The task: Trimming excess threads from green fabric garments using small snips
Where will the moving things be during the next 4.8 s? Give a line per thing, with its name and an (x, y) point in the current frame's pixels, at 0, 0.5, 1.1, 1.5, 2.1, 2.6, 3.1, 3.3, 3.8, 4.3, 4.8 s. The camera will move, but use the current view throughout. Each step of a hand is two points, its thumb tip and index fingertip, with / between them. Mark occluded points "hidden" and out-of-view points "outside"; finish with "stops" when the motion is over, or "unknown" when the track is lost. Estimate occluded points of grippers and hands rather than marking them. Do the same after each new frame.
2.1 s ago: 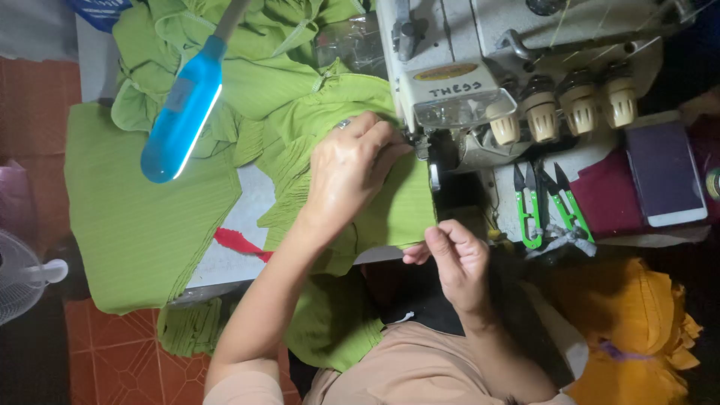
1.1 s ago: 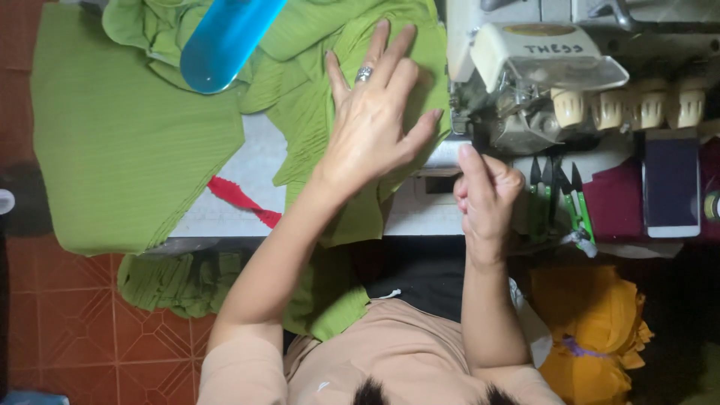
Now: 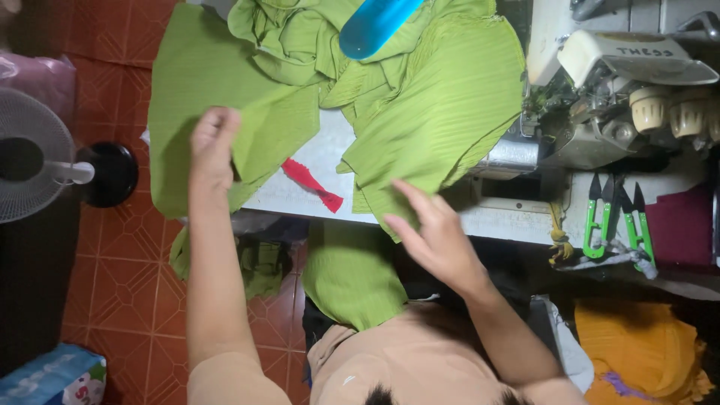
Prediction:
green ribbed fabric piece: (433, 124) (464, 32) (464, 32) (464, 32) (464, 32) (464, 32) hidden hidden hidden hidden hidden
green ribbed fabric panel: (231, 118) (218, 86) (433, 162) (441, 236) (424, 145) (433, 145) (424, 158) (426, 159) (432, 160) (480, 124) (410, 211)
green ribbed fabric piece: hidden hidden hidden hidden (404, 267) (404, 267) (360, 280) (333, 273) (391, 137) (463, 170) (475, 173)
left hand: (232, 113)/(228, 120) (231, 132)/(212, 108) (470, 223)/(484, 181) (335, 235)/(328, 223) (508, 168)/(531, 125) (473, 206)/(493, 193) (348, 315)/(341, 316) (303, 274)/(306, 276) (391, 158)/(375, 138) (485, 159)/(469, 133) (517, 151)/(518, 139)
right hand: (392, 208)/(397, 174) (444, 146)/(388, 119) (489, 188)/(477, 170) (575, 266)/(577, 271) (525, 173)/(573, 145) (511, 193)/(529, 181) (501, 195)/(504, 186) (503, 193)/(505, 184) (497, 191)/(503, 177) (503, 193)/(504, 179) (518, 207)/(511, 181)

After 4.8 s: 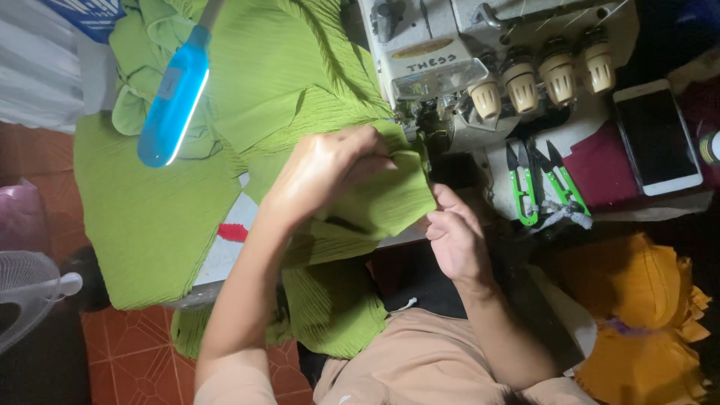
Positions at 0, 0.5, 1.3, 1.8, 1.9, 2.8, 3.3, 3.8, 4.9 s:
green ribbed fabric piece: (366, 197) (369, 187) (373, 185) (344, 169) (342, 158) (320, 134) (305, 85) stops
green ribbed fabric panel: (152, 214) (152, 214) (152, 214) (152, 214) (152, 214) (147, 201) (102, 203) (377, 193) (364, 185)
left hand: (386, 169)/(383, 158) (394, 149)/(386, 136) (391, 127)/(380, 119) (395, 158)/(382, 120) (389, 145)/(376, 106) (200, 220)/(194, 224) (39, 215)/(54, 195) (369, 219)/(363, 197) (375, 163)/(387, 121)
right hand: (426, 210)/(413, 186) (415, 204)/(410, 192) (413, 207)/(414, 183) (411, 179)/(405, 159) (410, 178)/(404, 156) (256, 221)/(294, 208) (282, 241)/(264, 224) (441, 185)/(380, 169) (384, 224)/(391, 232)

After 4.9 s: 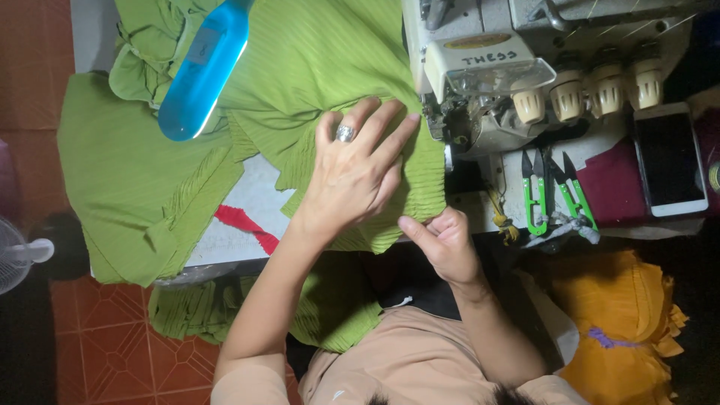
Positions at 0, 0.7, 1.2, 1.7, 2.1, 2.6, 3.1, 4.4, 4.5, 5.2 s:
green ribbed fabric panel: (382, 180) (359, 187) (366, 184) (376, 188) (443, 173) (341, 242) (341, 241) (315, 184) (309, 188) hidden
green ribbed fabric piece: (335, 304) (321, 301) (257, 286) (296, 302) (373, 199) (391, 192) (391, 188) (376, 164) (371, 166) (354, 136)
left hand: (399, 159)/(417, 116) (324, 351)/(319, 349) (250, 281)/(253, 271) (259, 323)/(273, 296) (394, 149)/(383, 144) (415, 144)/(407, 137) (417, 130)/(409, 125) (433, 165)/(417, 153) (429, 166)/(410, 147) (376, 141)/(333, 85)
right hand: (397, 222)/(403, 231) (441, 200)/(433, 188) (439, 197)/(430, 186) (431, 202)/(426, 180) (433, 196)/(428, 188) (491, 188)/(430, 186) (437, 199)/(430, 200) (437, 184)/(429, 217) (439, 170)/(431, 205) (452, 185)/(445, 227)

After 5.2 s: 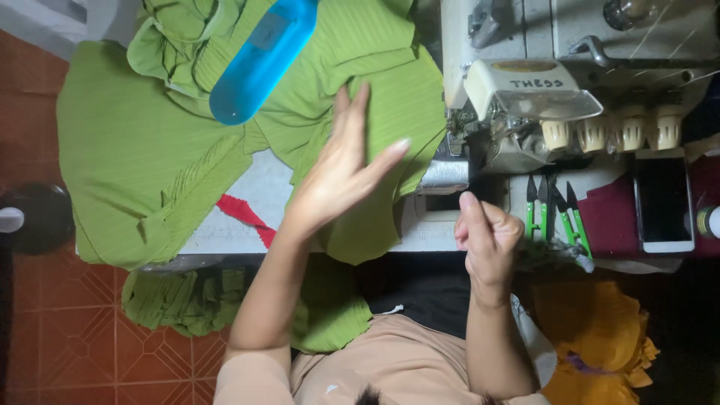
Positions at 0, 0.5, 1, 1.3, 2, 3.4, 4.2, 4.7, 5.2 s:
green ribbed fabric piece: (382, 141) (353, 115) (359, 84) (359, 84) (359, 84) hidden hidden hidden hidden
green ribbed fabric panel: (141, 158) (142, 146) (311, 291) (333, 265) (349, 190) (359, 189) (380, 198) (321, 168) (371, 240)
green ribbed fabric piece: (328, 306) (328, 306) (328, 306) (328, 306) (328, 306) (314, 300) (113, 256) (410, 192) (416, 191)
left hand: (404, 148)/(364, 88) (220, 165)/(201, 155) (317, 263)/(319, 247) (225, 216)/(242, 206) (433, 205)/(448, 178) (315, 367)/(312, 338) (220, 279)/(234, 277) (437, 186)/(448, 157) (442, 155)/(437, 148)
right hand: (469, 199)/(456, 239) (273, 185)/(310, 146) (316, 275)/(293, 229) (417, 217)/(421, 204) (429, 207)/(492, 172) (455, 212)/(448, 212) (448, 214)/(447, 210) (440, 226)/(443, 200) (437, 232)/(445, 205)

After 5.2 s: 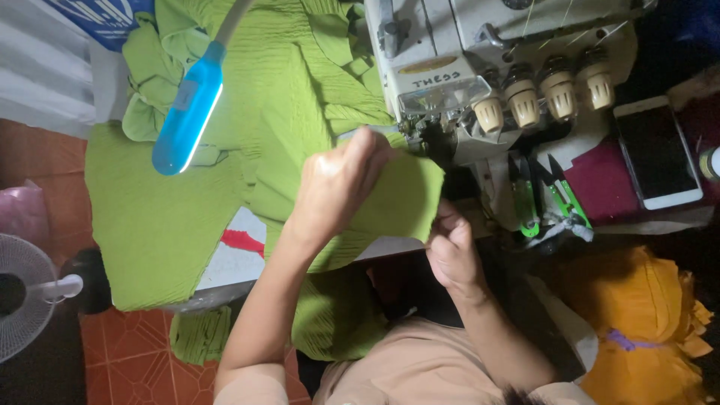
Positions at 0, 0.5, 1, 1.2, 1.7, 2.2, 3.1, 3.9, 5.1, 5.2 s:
green ribbed fabric panel: (338, 250) (335, 250) (284, 241) (285, 241) (288, 240) (299, 242) (330, 235) hidden hidden hidden
green ribbed fabric piece: (377, 197) (374, 189) (375, 197) (375, 198) (361, 193) (342, 192) (348, 162) (342, 126) (351, 116) (351, 116)
bunch of sewn green garments: (236, 79) (236, 79) (236, 79) (236, 79) (236, 79) (236, 79) (236, 79) (240, 71) (240, 96) (240, 96)
left hand: (389, 159)/(383, 155) (376, 140)/(363, 140) (380, 148)/(363, 153) (377, 143)/(357, 160) (402, 173)/(403, 152) (417, 205)/(412, 160) (390, 149)/(367, 113) (219, 122)/(215, 113) (165, 219)/(170, 228) (177, 224)/(179, 233)
right hand: (415, 231)/(416, 203) (427, 209)/(416, 209) (415, 224)/(412, 244) (418, 236)/(422, 255) (420, 230)/(423, 251) (431, 218)/(424, 236) (422, 162)/(426, 205) (421, 208)/(416, 234) (389, 244)/(389, 272) (390, 246)/(391, 272)

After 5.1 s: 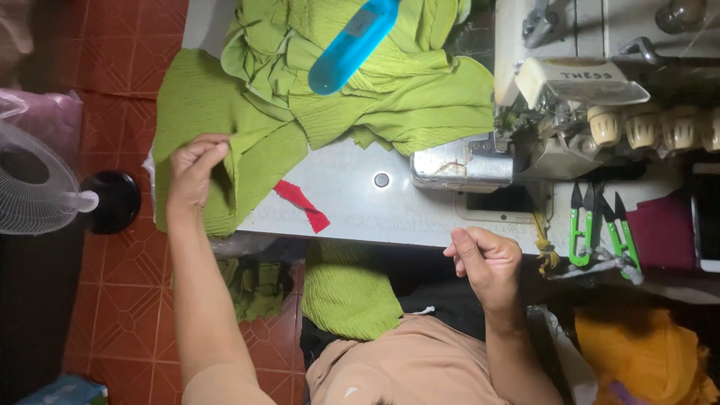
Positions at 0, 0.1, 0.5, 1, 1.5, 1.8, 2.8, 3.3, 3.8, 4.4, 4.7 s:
green ribbed fabric panel: (231, 152) (235, 146) (235, 149) (452, 180) (448, 183) (445, 187) (429, 182) (439, 186) (431, 188) stops
left hand: (232, 151)/(233, 163) (241, 160)/(240, 169) (230, 146)/(235, 152) (456, 220)/(444, 198) (468, 178)/(494, 143) (473, 179)/(496, 138) (350, 329)/(341, 325) (327, 314)/(325, 327) (334, 322)/(333, 327) (346, 320)/(348, 323) (341, 330)/(343, 329)
right hand: (456, 230)/(447, 257) (457, 231)/(449, 257) (457, 231)/(448, 256) (525, 200)/(461, 176) (425, 218)/(424, 205) (432, 228)/(430, 215) (487, 202)/(487, 188) (495, 210)/(497, 199) stops

